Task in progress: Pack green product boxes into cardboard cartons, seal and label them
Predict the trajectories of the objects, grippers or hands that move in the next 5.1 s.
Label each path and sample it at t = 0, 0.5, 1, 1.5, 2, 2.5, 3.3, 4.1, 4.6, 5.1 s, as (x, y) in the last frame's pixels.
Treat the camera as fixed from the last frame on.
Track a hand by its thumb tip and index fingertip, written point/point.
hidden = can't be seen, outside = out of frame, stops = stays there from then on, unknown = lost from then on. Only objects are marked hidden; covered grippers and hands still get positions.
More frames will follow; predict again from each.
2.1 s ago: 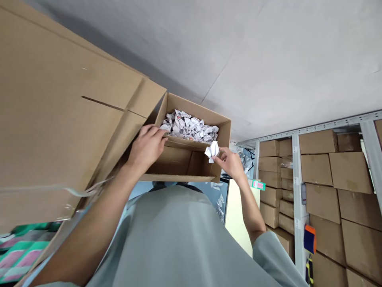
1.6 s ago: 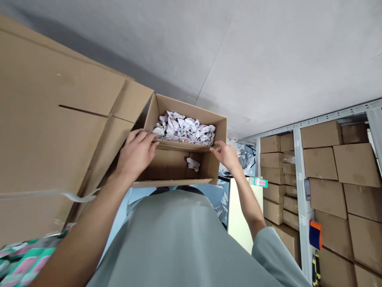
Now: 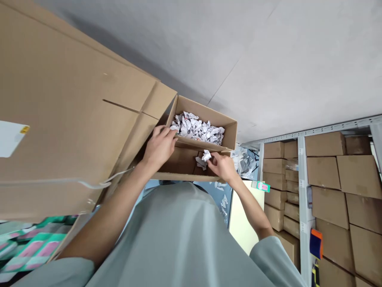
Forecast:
long narrow cardboard carton: (188, 162) (190, 163) (198, 164) (193, 163) (187, 161) (191, 162) (189, 163) (207, 178) (245, 227) (255, 232)
crumpled white paper wad: (206, 155) (191, 155) stops
crumpled white paper wad: hidden hidden hidden (207, 121) (201, 151) (205, 130) (184, 152) stops
left hand: (175, 139)/(180, 132) (174, 139)/(181, 132) (173, 137)/(180, 130) (175, 138)/(181, 131) (175, 138)/(180, 133) (175, 138)/(180, 133) (168, 142)/(175, 125) (190, 183)/(191, 161) (254, 222)/(258, 212) (268, 221)/(271, 216)
right hand: (208, 161)/(209, 156) (201, 133)/(203, 128) (193, 127)/(199, 124) (207, 127)/(209, 121) (200, 159)/(202, 153) (203, 138)/(205, 125) (203, 169)/(201, 162) (250, 205)/(247, 208) (273, 283)/(267, 286) (277, 285)/outside

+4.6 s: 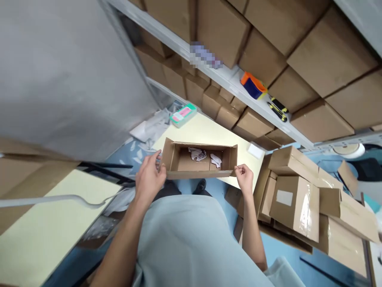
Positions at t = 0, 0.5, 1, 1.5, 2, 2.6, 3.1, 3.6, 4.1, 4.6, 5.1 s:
long narrow cardboard carton: (200, 159) (217, 148) (215, 148) (214, 148) (214, 148) (214, 148) (214, 148) (214, 148) (214, 148) (217, 142) (216, 142)
green and pink product box: (183, 115) (183, 115) (183, 115) (183, 114) (191, 112) (210, 108) (220, 143) (218, 148) (219, 145) (190, 160) (190, 160)
left hand: (163, 164)/(162, 150) (192, 138)/(194, 128) (173, 120)/(171, 113) (177, 123)/(172, 114) unknown
right hand: (235, 166)/(236, 171) (245, 160)/(244, 165) (220, 124)/(223, 130) (180, 101)/(183, 104) (182, 106)/(185, 109) (227, 111)/(236, 92) (235, 152)/(238, 142) (230, 158)/(233, 149) (229, 155)/(233, 146) (238, 151)/(238, 149) (242, 154)/(242, 158)

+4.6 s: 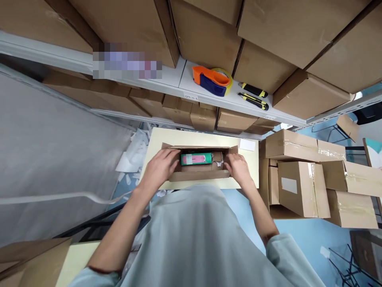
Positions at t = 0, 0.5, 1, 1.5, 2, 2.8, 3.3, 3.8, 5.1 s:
long narrow cardboard carton: (200, 163) (199, 162) (184, 178) outside outside outside outside outside outside
left hand: (176, 161)/(181, 151) (166, 166)/(164, 166) (140, 195)/(143, 195) outside outside outside outside outside outside
right hand: (226, 163)/(226, 159) (231, 164)/(233, 167) (223, 171)/(226, 176) (106, 257)/(126, 251) outside outside outside outside outside

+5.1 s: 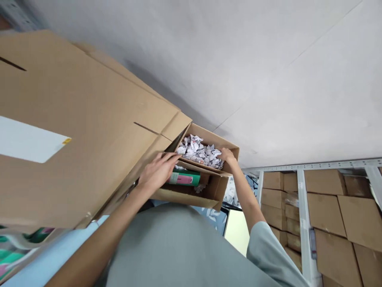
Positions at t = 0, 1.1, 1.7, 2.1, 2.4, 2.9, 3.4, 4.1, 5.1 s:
long narrow cardboard carton: (194, 185) (188, 186) (188, 188) (188, 187) (189, 191) (231, 239) outside outside outside
crumpled white paper wad: hidden (215, 177) hidden hidden hidden hidden outside stops
left hand: (176, 162)/(183, 157) (176, 163)/(184, 158) (164, 168)/(166, 151) (154, 189)/(157, 178) (154, 191)/(159, 183) (208, 223)/(208, 211) (263, 262)/(263, 252) (274, 281)/(271, 277) outside/(253, 279)
right hand: (218, 157)/(218, 152) (218, 183)/(217, 182) (222, 190)/(224, 190) (222, 199)/(222, 204) (222, 203)/(222, 207) (256, 253)/(250, 253) outside outside outside

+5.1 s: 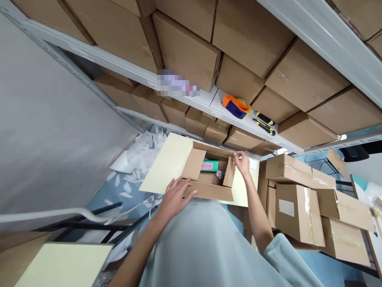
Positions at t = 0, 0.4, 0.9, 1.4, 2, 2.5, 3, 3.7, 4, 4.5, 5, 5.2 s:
long narrow cardboard carton: (208, 171) (208, 171) (209, 170) (209, 170) (209, 171) (209, 171) (213, 174) (215, 171) stops
orange and blue tape dispenser: (236, 106) (236, 106) (236, 106) (236, 106) (236, 106) (236, 106) (236, 106) (230, 103) (230, 103) (206, 156) (194, 169) (190, 174)
left hand: (194, 190)/(192, 185) (196, 186)/(194, 168) (201, 160)/(195, 150) (198, 161)/(193, 150) (197, 160)/(193, 149) (197, 160)/(193, 150) (201, 164)/(196, 154) (226, 120)/(229, 107) (224, 124)/(226, 117) (201, 170)/(202, 166) (181, 182)/(186, 177) (160, 170)/(171, 166)
right hand: (234, 152)/(235, 155) (232, 161)/(232, 161) (229, 172)/(229, 169) (229, 173)/(229, 169) (230, 172)/(229, 169) (230, 172)/(228, 169) (234, 173)/(232, 170) (232, 109)/(234, 106) (231, 111)/(233, 107) (203, 167)/(204, 159) (187, 178)/(191, 171) (186, 185)/(190, 175)

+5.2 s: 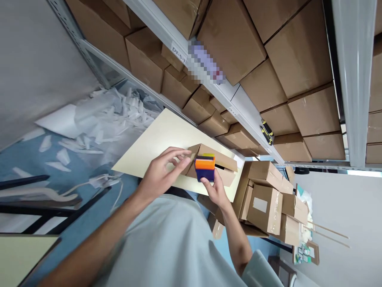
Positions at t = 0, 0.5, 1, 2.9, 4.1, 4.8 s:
orange and blue tape dispenser: (205, 167) (205, 173) (206, 184) (217, 167) (231, 173) (248, 179)
left hand: (189, 160)/(191, 155) (201, 163)/(199, 164) (202, 171)/(199, 175) unknown
right hand: (201, 178)/(201, 167) (203, 187)/(204, 178) (206, 196)/(210, 193) (217, 169)/(222, 170) (231, 177)/(235, 180) (252, 183)/(252, 184)

